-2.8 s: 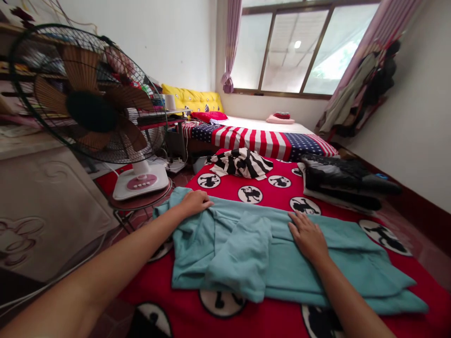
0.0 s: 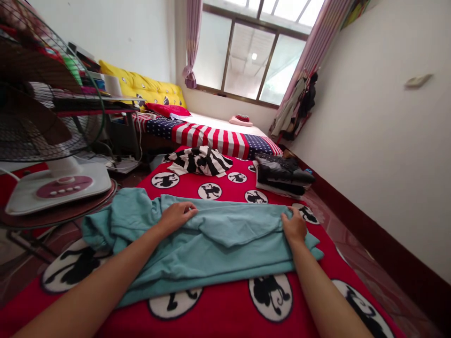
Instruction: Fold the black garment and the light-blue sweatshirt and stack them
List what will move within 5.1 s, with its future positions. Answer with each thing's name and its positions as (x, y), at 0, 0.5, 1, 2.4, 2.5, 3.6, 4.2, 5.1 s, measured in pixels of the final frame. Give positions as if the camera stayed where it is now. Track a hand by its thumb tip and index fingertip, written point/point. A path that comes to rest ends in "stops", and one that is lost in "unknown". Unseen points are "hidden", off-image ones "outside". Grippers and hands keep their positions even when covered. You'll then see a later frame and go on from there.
light-blue hooded sweatshirt: (215, 240) (216, 240) (214, 241) (228, 238) (230, 239) (232, 238) (231, 238) (224, 239)
left hand: (198, 209)/(196, 212) (194, 213)/(197, 208) (193, 200)/(195, 199) (183, 210)/(188, 202) (162, 198)/(170, 189) (160, 193)/(159, 191) (159, 188)/(160, 187) (188, 223)/(193, 204)
right hand: (286, 212)/(291, 206) (233, 243)/(226, 242) (247, 237)/(242, 234) (264, 218)/(266, 208) stops

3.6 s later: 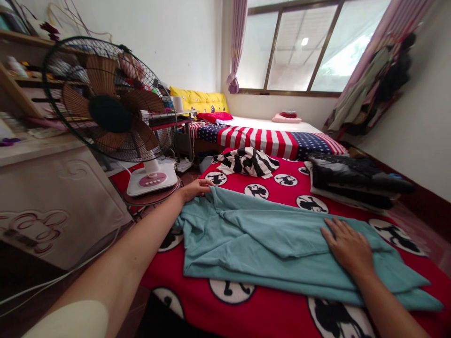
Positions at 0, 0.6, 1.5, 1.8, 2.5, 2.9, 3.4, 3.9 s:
light-blue hooded sweatshirt: (282, 245) (280, 245) (273, 244) (271, 242) (278, 245) (284, 245) (293, 249) (289, 246)
left hand: (214, 190)/(213, 188) (212, 186)/(213, 185) (238, 220)/(242, 203) (249, 249)/(255, 228) (177, 213)/(171, 212) (202, 169)/(203, 171) (244, 224)/(247, 213) (223, 240)/(223, 245)
right hand: (324, 230)/(326, 219) (324, 230)/(326, 220) (324, 229)/(326, 220) (324, 229)/(326, 220) (324, 229)/(326, 220) (324, 228)/(326, 220) (325, 229)/(326, 222) (287, 247)/(292, 221)

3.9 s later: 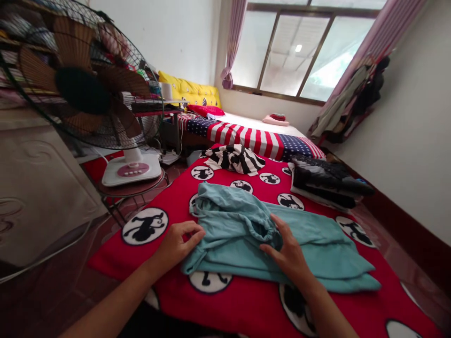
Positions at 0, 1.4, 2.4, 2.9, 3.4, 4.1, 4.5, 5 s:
left hand: (204, 234)/(204, 239) (204, 203)/(207, 199) (226, 210)/(226, 212) (246, 212)/(253, 209) (258, 227)/(258, 214) (223, 207)/(219, 195) (247, 215)/(248, 204) (256, 232)/(265, 227)
right hand: (265, 241)/(272, 216) (240, 217)/(236, 217) (252, 214)/(251, 216) (281, 213)/(284, 211) (260, 219)/(262, 209) (260, 220)/(264, 210) (261, 220)/(264, 210) (332, 236)/(345, 233)

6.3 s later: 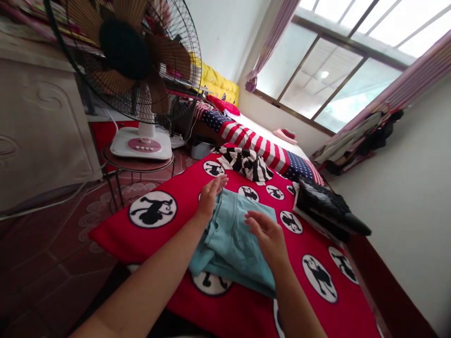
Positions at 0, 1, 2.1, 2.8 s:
light-blue hooded sweatshirt: (238, 238) (243, 240) hidden (279, 248)
left hand: (219, 176)/(227, 176) (204, 178)/(209, 176) (213, 185)/(214, 182) (238, 209)/(238, 205)
right hand: (248, 219)/(246, 212) (194, 240)/(222, 215) unknown

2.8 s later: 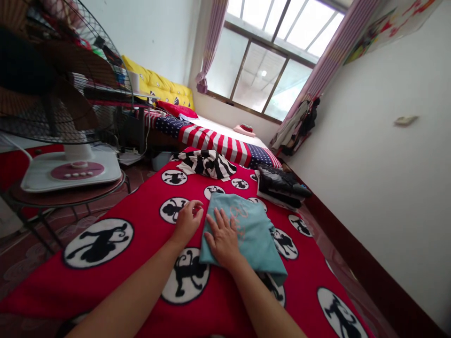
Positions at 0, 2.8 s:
light-blue hooded sweatshirt: (242, 233) (281, 173)
left hand: (202, 210)/(203, 206) (204, 230)/(213, 228)
right hand: (206, 236)/(205, 217) (212, 169)/(219, 157)

